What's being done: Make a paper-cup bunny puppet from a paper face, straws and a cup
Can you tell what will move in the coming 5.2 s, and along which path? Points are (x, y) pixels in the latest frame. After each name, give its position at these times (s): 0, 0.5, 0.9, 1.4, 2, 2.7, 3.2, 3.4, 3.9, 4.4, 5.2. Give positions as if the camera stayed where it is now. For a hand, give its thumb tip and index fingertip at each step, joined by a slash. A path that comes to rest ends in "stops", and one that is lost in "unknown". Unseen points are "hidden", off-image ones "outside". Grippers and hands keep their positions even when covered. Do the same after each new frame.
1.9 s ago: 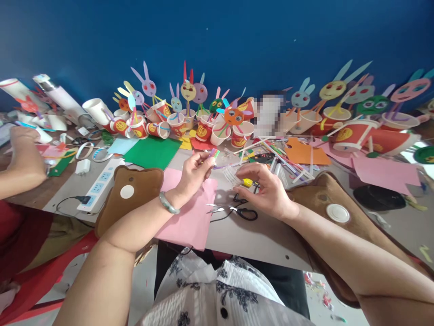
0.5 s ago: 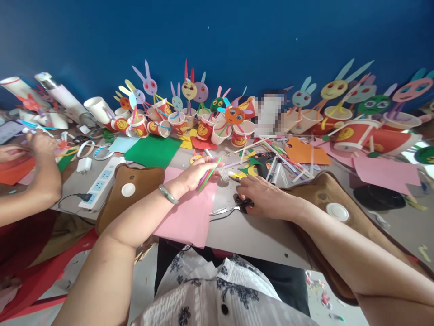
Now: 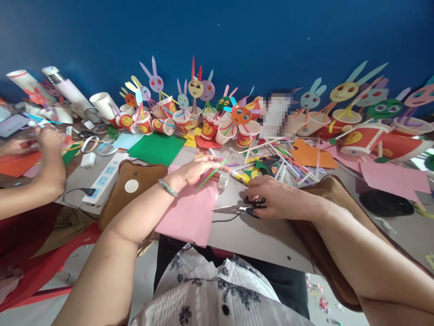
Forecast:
bunch of colored straws: (210, 175) (209, 176) (210, 185) (209, 185) (208, 170) (218, 186) (217, 188) (217, 187) (214, 188) (212, 179) (220, 175)
black-handled scissors: (241, 207) (262, 181) (260, 188) (258, 188) (257, 186) hidden hidden hidden hidden (259, 188) (259, 188)
small roll of tape: (223, 181) (223, 183) (224, 192) (223, 192) (220, 171) (233, 193) (230, 197) (229, 198) (230, 196) (250, 167) (239, 159)
left hand: (224, 165)/(219, 164) (225, 170)/(220, 167) (229, 180)/(225, 176) (229, 180)/(226, 177) (219, 156)/(216, 155) (233, 174)/(231, 171) (235, 175)/(229, 174) (233, 175)/(229, 173) (230, 173)/(228, 171) (224, 164)/(221, 163) (226, 169)/(223, 170)
right hand: (257, 206)/(259, 207) (275, 187)/(284, 181) (269, 195)/(280, 191) (268, 194)/(279, 192) (265, 185)/(272, 185) (237, 188)/(233, 183) (243, 191)/(234, 193) (243, 192)/(234, 194) (239, 192)/(231, 190) (257, 163)/(256, 161) (233, 190)/(232, 193)

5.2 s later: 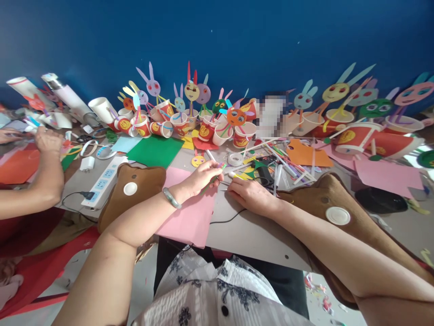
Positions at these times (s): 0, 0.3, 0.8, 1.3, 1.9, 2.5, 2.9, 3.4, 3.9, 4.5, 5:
bunch of colored straws: (217, 176) (218, 177) (217, 178) (213, 184) (227, 195) (228, 193) (227, 192) (218, 185) (219, 183) (223, 187) (225, 187)
left hand: (223, 170)/(220, 171) (225, 172)/(221, 173) (225, 172)/(221, 174) (226, 171)/(224, 172) (235, 177)/(228, 178) (235, 174)/(230, 176) (234, 173)/(227, 176) (225, 161)/(222, 169) (223, 160)/(225, 168) (233, 169)/(224, 176) (234, 174)/(229, 176)

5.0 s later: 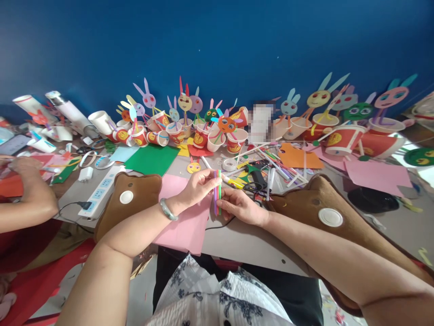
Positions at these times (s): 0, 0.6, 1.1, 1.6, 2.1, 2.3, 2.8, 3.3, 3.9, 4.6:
left hand: (225, 179)/(222, 181) (221, 175)/(217, 185) (219, 174)/(214, 189) (219, 169)/(221, 180) (224, 178)/(216, 181) (222, 182)/(214, 182) (219, 184)/(217, 180) (222, 172)/(220, 180) (227, 182)/(220, 182) (227, 180)/(217, 182)
right hand: (216, 205)/(217, 205) (215, 203)/(218, 207) (213, 207)/(219, 211) (213, 204)/(221, 208) (213, 205)/(223, 208) (214, 206)/(224, 209) (213, 210)/(222, 213) (214, 200)/(220, 206) (226, 189)/(222, 177) (220, 198)/(216, 182)

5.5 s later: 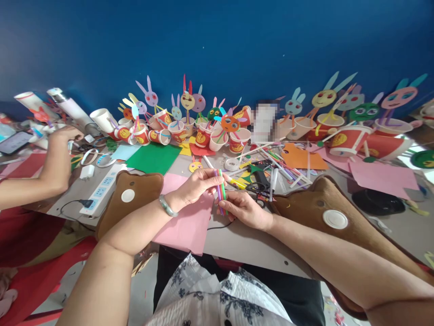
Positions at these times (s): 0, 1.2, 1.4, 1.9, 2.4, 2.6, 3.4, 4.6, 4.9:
bunch of colored straws: (221, 190) (222, 187) (222, 186) (224, 185) (224, 183) (227, 181) (227, 183) (226, 193) (225, 194)
left hand: (227, 177)/(228, 180) (229, 176)/(222, 182) (229, 176)/(224, 178) (229, 176)/(219, 178) (230, 182)/(222, 171) (229, 183)/(216, 176) (225, 174)/(217, 180) (227, 176)/(225, 182) (227, 176)/(223, 182)
right hand: (220, 202)/(219, 210) (221, 197)/(228, 207) (222, 196)/(230, 204) (222, 195)/(222, 198) (223, 192)/(223, 192) (222, 191)/(229, 193) (222, 192)/(229, 194) (223, 199)/(216, 206) (223, 199)/(214, 203)

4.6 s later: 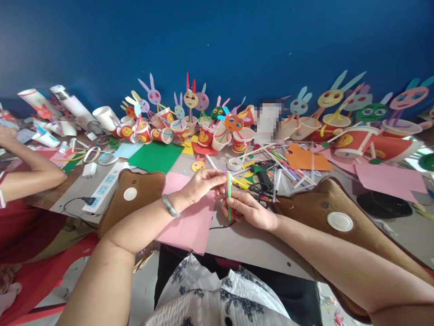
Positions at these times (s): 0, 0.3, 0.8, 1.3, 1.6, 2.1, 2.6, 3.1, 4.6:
bunch of colored straws: (229, 193) (228, 194) (227, 190) (225, 187) (224, 187) (226, 184) (226, 183) (228, 180) (230, 181)
left hand: (231, 176)/(228, 182) (230, 176)/(226, 181) (227, 170)/(224, 178) (233, 178)/(221, 186) (232, 180)/(223, 186) (235, 184)/(224, 187) (232, 184)/(227, 187) stops
right hand: (227, 199)/(219, 206) (226, 199)/(216, 203) (225, 194)/(224, 197) (226, 189)/(226, 198) (224, 195)/(229, 204) (224, 192)/(229, 201) (224, 192)/(229, 200) stops

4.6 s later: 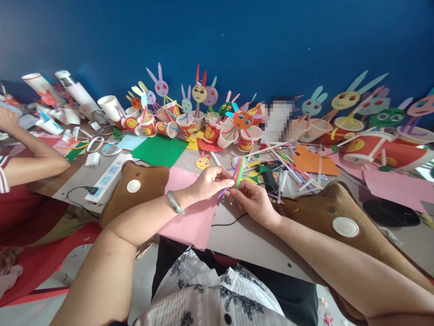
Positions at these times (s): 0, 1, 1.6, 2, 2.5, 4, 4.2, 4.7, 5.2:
bunch of colored straws: (235, 179) (232, 182) (229, 185) (227, 187) (227, 185) (230, 187) (231, 188) (234, 188) (239, 182)
left hand: (235, 182)/(231, 182) (240, 181)/(230, 184) (237, 181)/(231, 186) (233, 181)/(226, 188) (234, 181)/(229, 186) (237, 179)/(232, 190) (237, 179)/(231, 191) (241, 182)/(236, 193) (232, 195)/(232, 186)
right hand: (230, 189)/(233, 196) (227, 192)/(230, 197) (231, 187)/(231, 199) (232, 190)/(233, 195) (236, 185)/(242, 182) (233, 184)/(233, 192) (233, 184)/(239, 200) (233, 184)/(238, 196) (237, 179)/(244, 193)

